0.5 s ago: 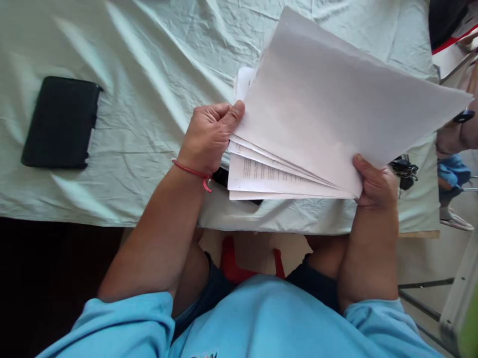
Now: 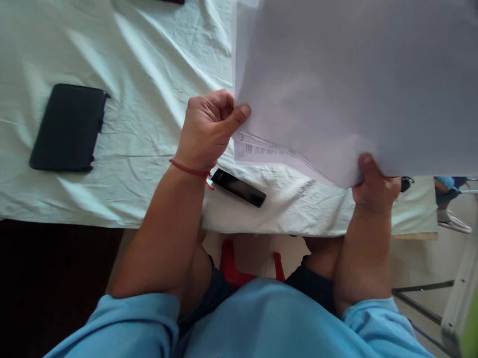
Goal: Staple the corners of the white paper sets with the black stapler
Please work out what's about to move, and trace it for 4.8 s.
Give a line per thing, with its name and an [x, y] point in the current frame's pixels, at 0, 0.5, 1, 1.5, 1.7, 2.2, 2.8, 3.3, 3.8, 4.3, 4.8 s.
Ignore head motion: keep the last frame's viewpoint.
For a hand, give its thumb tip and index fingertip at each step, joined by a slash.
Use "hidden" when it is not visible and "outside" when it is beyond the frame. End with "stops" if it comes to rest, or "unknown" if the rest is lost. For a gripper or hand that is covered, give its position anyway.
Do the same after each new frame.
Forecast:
stack of white paper: [347, 89] [325, 111] [328, 131] [319, 167] [337, 110] [335, 105] [345, 103] [336, 112] [332, 139] [326, 140] [326, 140]
black stapler: [239, 187] [239, 187] [239, 187] [239, 187] [239, 187] [239, 187] [239, 187] [239, 187] [239, 187] [244, 190] [236, 178]
left hand: [267, 100]/[233, 123] [265, 123]/[243, 116] [264, 147]/[254, 127] [261, 158]/[264, 156] [264, 135]/[261, 146] [270, 126]/[270, 139] [282, 153]/[254, 152] [276, 149]/[248, 160] [256, 167]/[247, 170] [251, 200]/[258, 194] [249, 189]/[251, 181]
right hand: [361, 155]/[376, 153] [347, 168]/[369, 155] [339, 166]/[358, 162] [338, 167]/[351, 164] [344, 163]/[357, 156] [358, 158]/[371, 152] [366, 157]/[380, 149] [351, 160]/[364, 153] [343, 168]/[355, 161] [339, 168]/[348, 163] [337, 166]/[351, 162]

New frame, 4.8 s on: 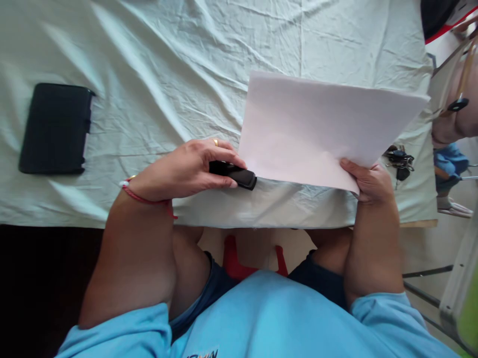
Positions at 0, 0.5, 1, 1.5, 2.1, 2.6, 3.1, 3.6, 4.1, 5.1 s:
stack of white paper: [323, 130] [328, 132] [327, 135] [322, 136] [328, 103] [318, 105] [324, 103] [323, 98] [322, 92] [327, 89]
left hand: [243, 184]/[246, 176] [239, 172]/[242, 165] [237, 165]/[237, 166] [238, 167]/[233, 169] [243, 140]/[236, 139] [249, 141]/[228, 150] [251, 139]/[230, 154] [243, 129]/[225, 137] [240, 125]/[224, 133] [247, 128]/[233, 142]
right hand: [334, 157]/[348, 152] [339, 161]/[350, 153] [339, 163]/[349, 153] [338, 163]/[349, 155] [345, 150]/[359, 143] [347, 140]/[357, 135] [351, 140]/[360, 136] [350, 139]/[360, 136] [349, 141]/[358, 137] [354, 140]/[360, 136]

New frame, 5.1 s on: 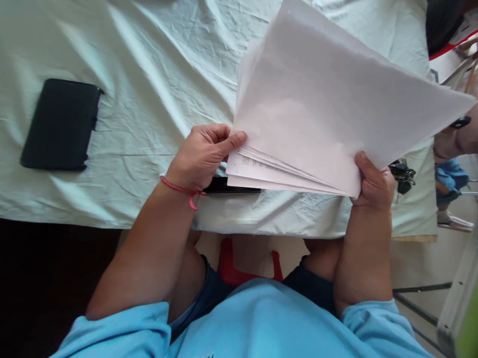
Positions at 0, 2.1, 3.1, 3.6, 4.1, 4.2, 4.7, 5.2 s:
stack of white paper: [335, 101] [320, 170] [333, 110] [337, 97] [329, 112] [328, 124] [330, 136] [336, 142]
left hand: [253, 134]/[238, 148] [257, 158]/[262, 153] [277, 153]/[242, 167] [264, 128]/[259, 140] [261, 147]/[249, 154] [255, 160]/[249, 158] [244, 168]/[249, 158] [253, 167]/[252, 161]
right hand: [358, 152]/[364, 149] [339, 168]/[354, 161] [356, 155]/[365, 149] [354, 161]/[366, 154] [346, 160]/[358, 154] [344, 162]/[355, 156] [344, 167]/[353, 161] [350, 171]/[360, 165]

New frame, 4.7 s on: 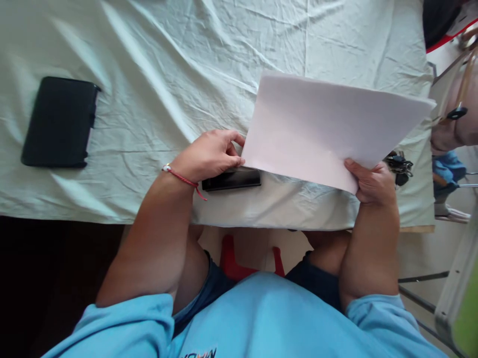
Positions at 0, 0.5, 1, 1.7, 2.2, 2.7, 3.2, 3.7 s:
stack of white paper: [327, 129] [333, 135] [334, 140] [335, 138] [338, 114] [339, 108] [340, 107] [337, 111]
left hand: [243, 163]/[247, 153] [251, 160]/[251, 155] [249, 180]/[255, 176] [250, 184]/[256, 182] [254, 136]/[246, 132] [264, 147]/[244, 150] [262, 149]/[244, 157] [259, 126]/[245, 137]
right hand: [342, 160]/[351, 154] [348, 164]/[357, 158] [348, 167]/[355, 161] [348, 162]/[357, 155] [357, 156]/[369, 151] [357, 154]/[367, 150] stops

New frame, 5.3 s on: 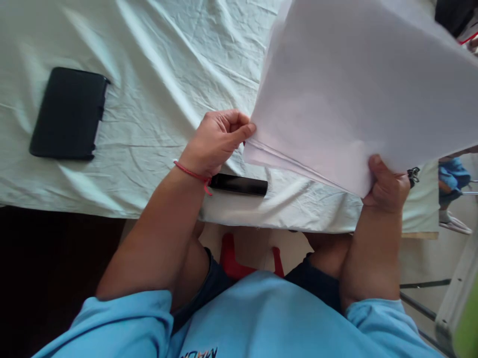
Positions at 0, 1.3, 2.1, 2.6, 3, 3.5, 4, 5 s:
stack of white paper: [355, 92] [330, 162] [351, 97] [342, 101] [341, 129] [334, 142] [342, 147] [342, 152]
left hand: [262, 128]/[249, 134] [268, 140]/[265, 139] [278, 145]/[263, 156] [275, 150]/[258, 153] [257, 161]/[255, 160] [249, 171]/[250, 157] [262, 175]/[253, 169] [257, 187]/[249, 183]
right hand: [370, 157]/[380, 154] [344, 167]/[361, 162] [370, 156]/[379, 152] [362, 154]/[371, 146] [350, 160]/[360, 155] [346, 167]/[353, 162] [356, 172]/[365, 167] [359, 176]/[367, 172]

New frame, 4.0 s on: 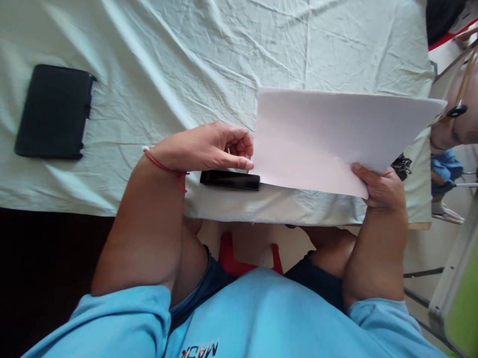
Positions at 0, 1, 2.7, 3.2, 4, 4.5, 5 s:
stack of white paper: [335, 140] [334, 146] [315, 132] [313, 131] [333, 110] [315, 113] [310, 115]
left hand: [254, 170]/[245, 165] [250, 182]/[242, 179] unknown
right hand: [349, 164]/[358, 160] [351, 168]/[360, 165] [335, 153]/[343, 150] [334, 151]/[344, 152] [352, 149]/[364, 148] [343, 144]/[352, 146] [341, 144]/[350, 144]

